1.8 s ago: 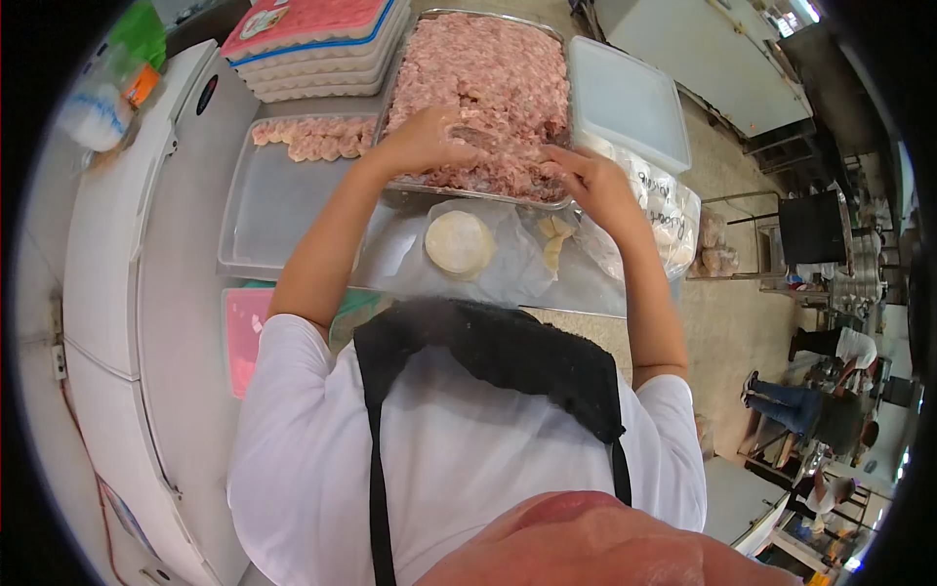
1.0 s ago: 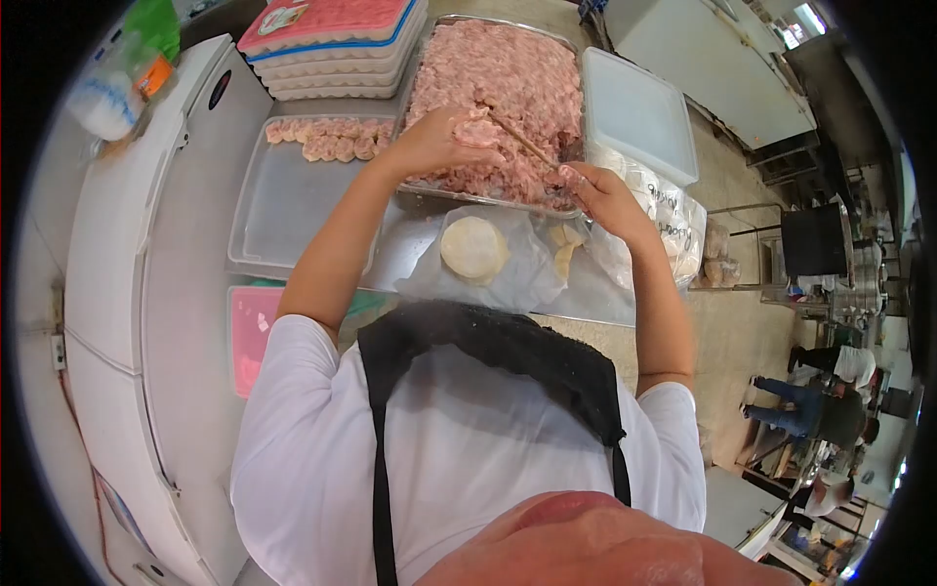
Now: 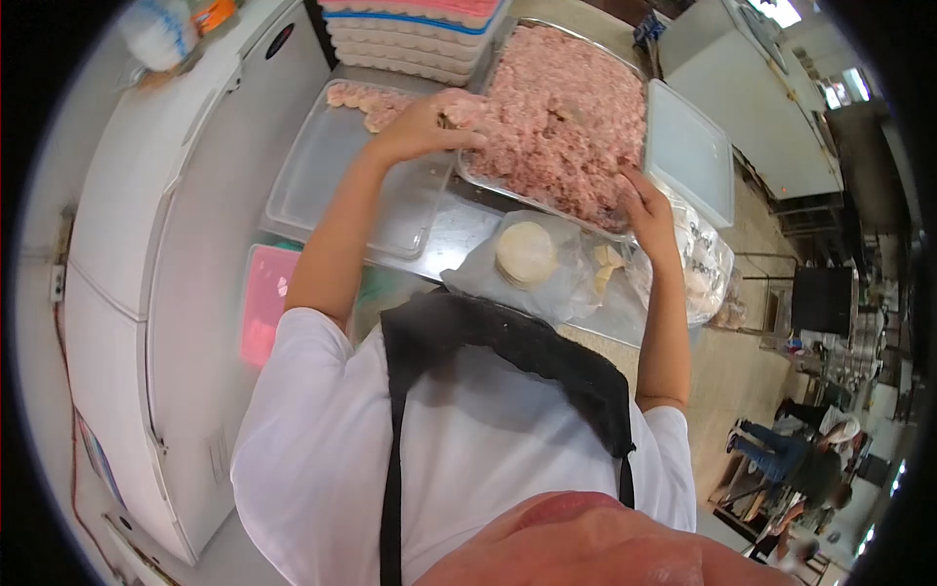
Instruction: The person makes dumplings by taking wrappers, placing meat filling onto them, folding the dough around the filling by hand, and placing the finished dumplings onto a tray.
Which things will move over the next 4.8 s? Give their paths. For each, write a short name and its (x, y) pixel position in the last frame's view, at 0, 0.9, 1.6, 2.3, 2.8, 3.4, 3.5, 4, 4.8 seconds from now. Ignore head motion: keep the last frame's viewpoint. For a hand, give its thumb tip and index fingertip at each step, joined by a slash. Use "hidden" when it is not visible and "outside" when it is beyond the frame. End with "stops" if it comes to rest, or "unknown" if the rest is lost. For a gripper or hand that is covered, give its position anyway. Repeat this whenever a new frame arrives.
metal knife: (589, 161) (589, 183) (581, 159) (604, 218) (598, 217) (586, 175) (587, 166) (624, 170) (613, 173)
meat dumpling in round wrapper: (463, 114) (363, 112) stops
meat dumpling in round wrapper: hidden hidden (540, 253) (551, 254) (520, 187) (542, 138) (544, 137) (582, 123) (553, 145)
left hand: (479, 139)/(476, 107) (362, 122)/(353, 91) (542, 163)/(555, 145) (540, 254)/(534, 248) (504, 173)/(499, 161) (506, 99)/(543, 102) (514, 94)/(550, 98) (568, 105)/(576, 100) (561, 162)/(556, 140)
right hand: (624, 187)/(623, 167) (605, 213)/(601, 207) (618, 201)/(618, 192) (626, 218)/(630, 218) (617, 226)/(620, 230) (616, 212)/(615, 193) (618, 211)/(618, 192) (648, 198)/(640, 189) (644, 213)/(644, 188)

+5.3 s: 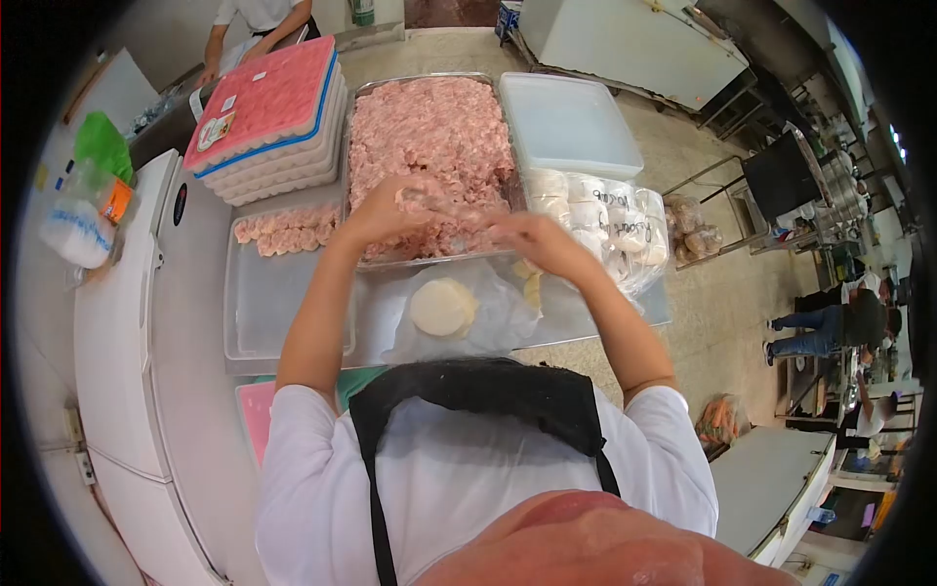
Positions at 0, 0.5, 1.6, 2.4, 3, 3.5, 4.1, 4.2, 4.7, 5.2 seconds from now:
metal knife: (454, 209) (486, 208) (383, 221) (432, 236) (497, 218) (493, 246) (468, 242) (449, 251) (438, 249) (486, 197)
meat dumpling in round wrapper: (416, 199) (424, 206) (293, 250) (254, 247) stops
round dough wrapper: hidden hidden hidden hidden (438, 306) (447, 301) (378, 263) (358, 261) (343, 243) (477, 296)
left hand: (432, 223)/(424, 181) (438, 222)/(417, 191) (306, 267)/(293, 234) (258, 249)/(240, 228) (356, 258)/(354, 238) (447, 304)/(438, 301) (358, 262)/(362, 252) (338, 257)/(343, 245) (314, 242)/(327, 228) (475, 283)/(489, 270)
right hand: (500, 238)/(487, 219) (535, 215)/(528, 206) (437, 238)/(426, 220) (460, 261)/(461, 257) (518, 218)/(525, 219) (531, 237)/(534, 237) (485, 236)/(496, 232) (477, 247)/(486, 245) (470, 246)/(479, 245) (513, 203)/(520, 215)

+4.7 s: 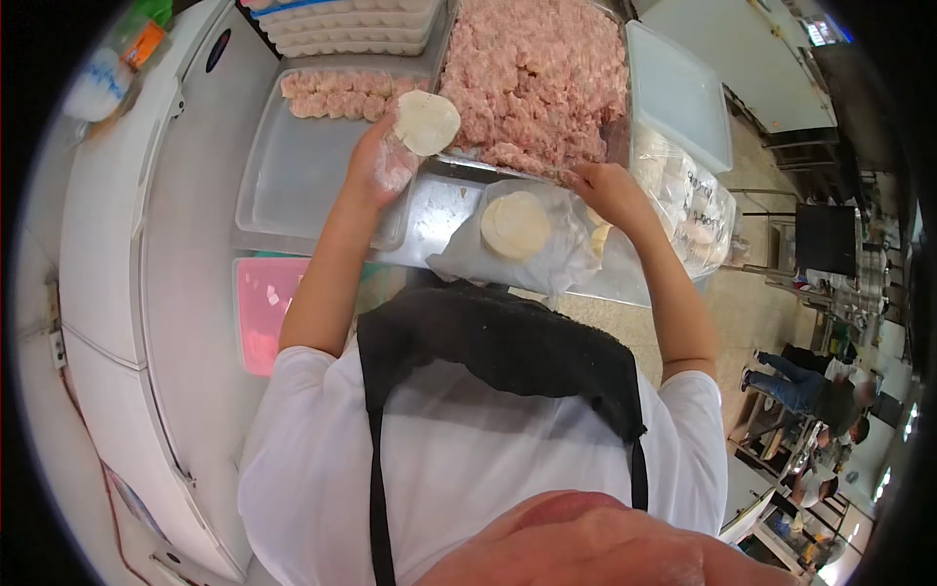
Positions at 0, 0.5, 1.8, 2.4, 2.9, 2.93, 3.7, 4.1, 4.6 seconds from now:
metal knife: (534, 166) (610, 136) (577, 134) (559, 128) (621, 105) (625, 113) (577, 137) (591, 143) (511, 117)
round dough wrapper: (426, 123) (551, 227) (610, 248) stops
meat dumpling in round wrapper: hidden hidden (519, 150) (531, 109) (613, 118) (623, 118) (584, 138) (625, 153) (460, 110)
left hand: (398, 111)/(416, 101) (569, 218)/(584, 209) (487, 119)/(500, 109) (474, 52)/(514, 54) (557, 87)/(550, 69) (568, 98)/(556, 69) (556, 137)/(536, 105) (585, 157)/(561, 105) (484, 128)/(467, 90)
right hand: (573, 176)/(578, 179) (638, 155)/(634, 168) (596, 150)/(582, 151) (601, 172)/(596, 145) (655, 161)/(640, 157) (658, 164)/(641, 162) (619, 160)/(612, 145) (638, 180)/(626, 161) (580, 154)/(570, 131)

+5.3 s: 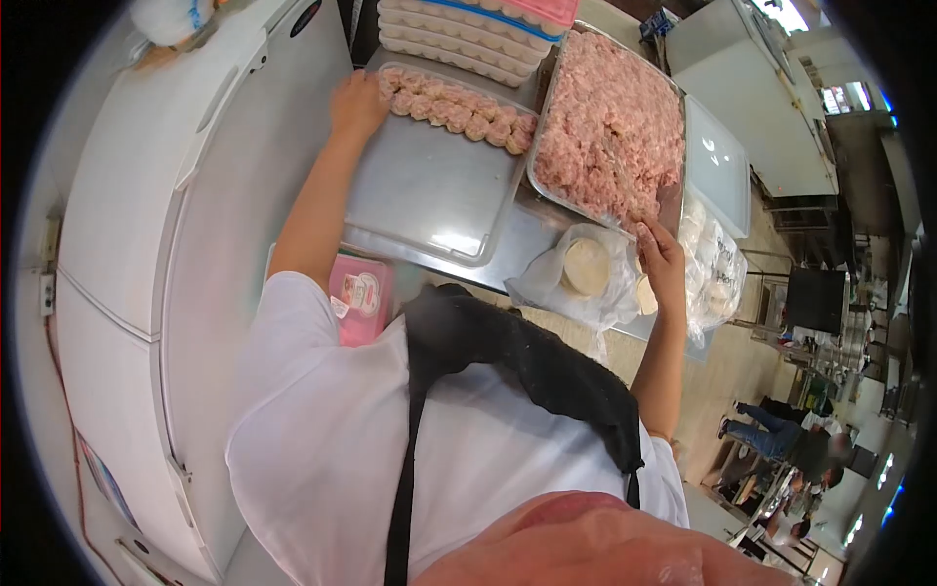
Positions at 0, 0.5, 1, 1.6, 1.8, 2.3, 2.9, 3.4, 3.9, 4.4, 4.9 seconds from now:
metal knife: (622, 183) (618, 180) (620, 190) (616, 186) (618, 187) (635, 182) (643, 217) (634, 210) (663, 241) (646, 236) (614, 216)
meat dumpling in round wrapper: hidden hidden hidden hidden hidden (587, 264) (587, 264) (587, 264) (597, 259) (600, 257) (545, 158)
left hand: (382, 96)/(377, 72) (370, 111)/(370, 80) (378, 104)/(380, 77) (394, 104)/(386, 70) (364, 120)/(355, 80) (369, 139)/(365, 95) (455, 149)/(458, 118) (601, 266)/(601, 253) (603, 272)/(606, 253) (608, 260)/(612, 247) (548, 141)/(549, 131)
right hand: (640, 228)/(635, 215) (636, 232)/(629, 225) (636, 236)/(628, 228) (628, 234)/(618, 228) (632, 235)/(621, 229) (653, 234)/(650, 221) (666, 255)/(663, 249) (664, 224)/(665, 223) (693, 249)/(691, 250) (670, 254)/(669, 251) (637, 227)/(641, 230)

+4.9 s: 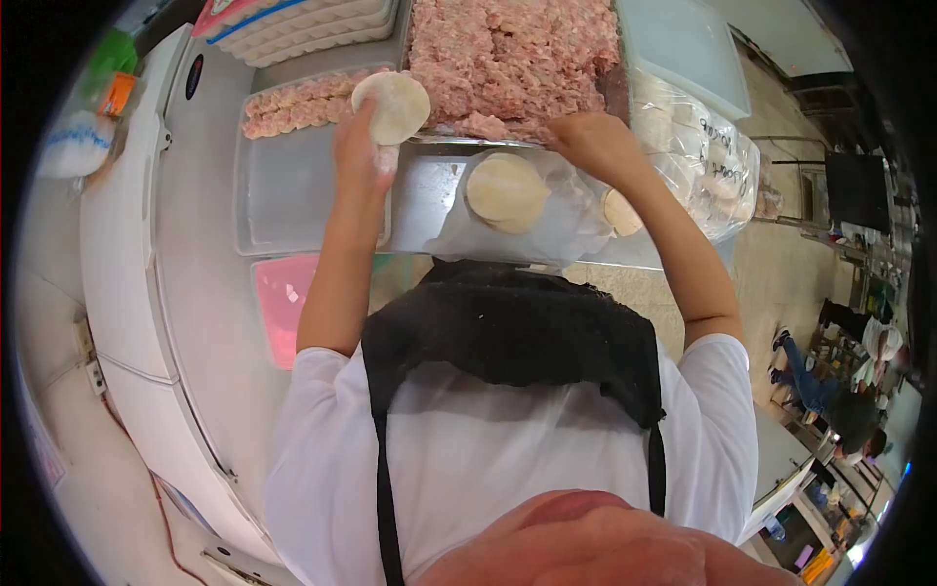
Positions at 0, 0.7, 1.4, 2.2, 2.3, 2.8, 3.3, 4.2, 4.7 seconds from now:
metal knife: (515, 132) (535, 92) (620, 100) (604, 94) (606, 94) (554, 102) (496, 110) (589, 144) (614, 117)
meat dumpling in round wrapper: (392, 107) (481, 67) (555, 79) (524, 95) (524, 95) (456, 100) (305, 153) (378, 122) (378, 122)
left hand: (367, 95)/(377, 79) (414, 24)/(474, 20) (592, 108)/(585, 38) (562, 117)/(545, 60) (561, 124)/(548, 69) (487, 129)/(460, 71) (325, 175)/(313, 144) (356, 132)/(347, 91) (482, 191)/(480, 171)
right hand: (550, 135)/(563, 136) (580, 134)/(575, 110) (672, 138)/(650, 129) (657, 118)/(647, 104) (664, 136)/(647, 116) (638, 141)/(627, 113) (557, 165)/(553, 146) (637, 167)/(641, 165) (645, 111)/(648, 114)

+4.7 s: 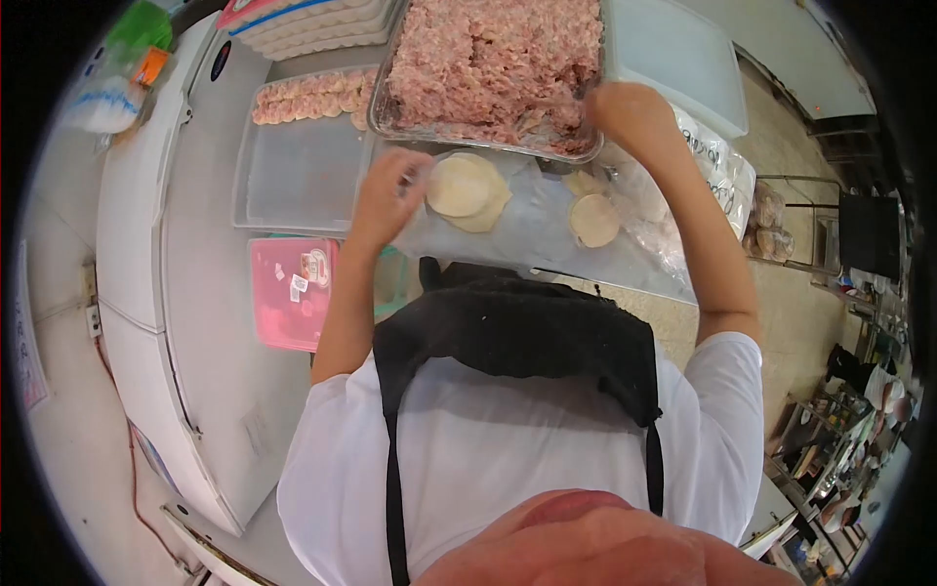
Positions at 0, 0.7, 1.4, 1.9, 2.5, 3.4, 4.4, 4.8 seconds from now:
metal knife: (571, 117) (465, 132) (455, 84) (513, 93) (499, 88) (542, 94) (486, 95) (383, 87)
meat dumpling in round wrapper: (458, 186) (409, 165) (422, 77) (395, 70) (439, 77) (453, 87) (449, 82) (361, 97)
left hand: (428, 183)/(428, 164) (388, 147)/(402, 136) (354, 43)/(418, 41) (350, 45)/(388, 38) (459, 94)/(440, 63) (483, 101)/(443, 56) (470, 104)/(471, 68) (362, 132)/(369, 94)
right hand: (604, 111)/(609, 115) (491, 136)/(507, 138) (507, 117)/(507, 94) (567, 107)/(564, 94) (544, 99)/(533, 97) (589, 106)/(588, 99) (551, 133)/(547, 115) (454, 105)/(449, 79)

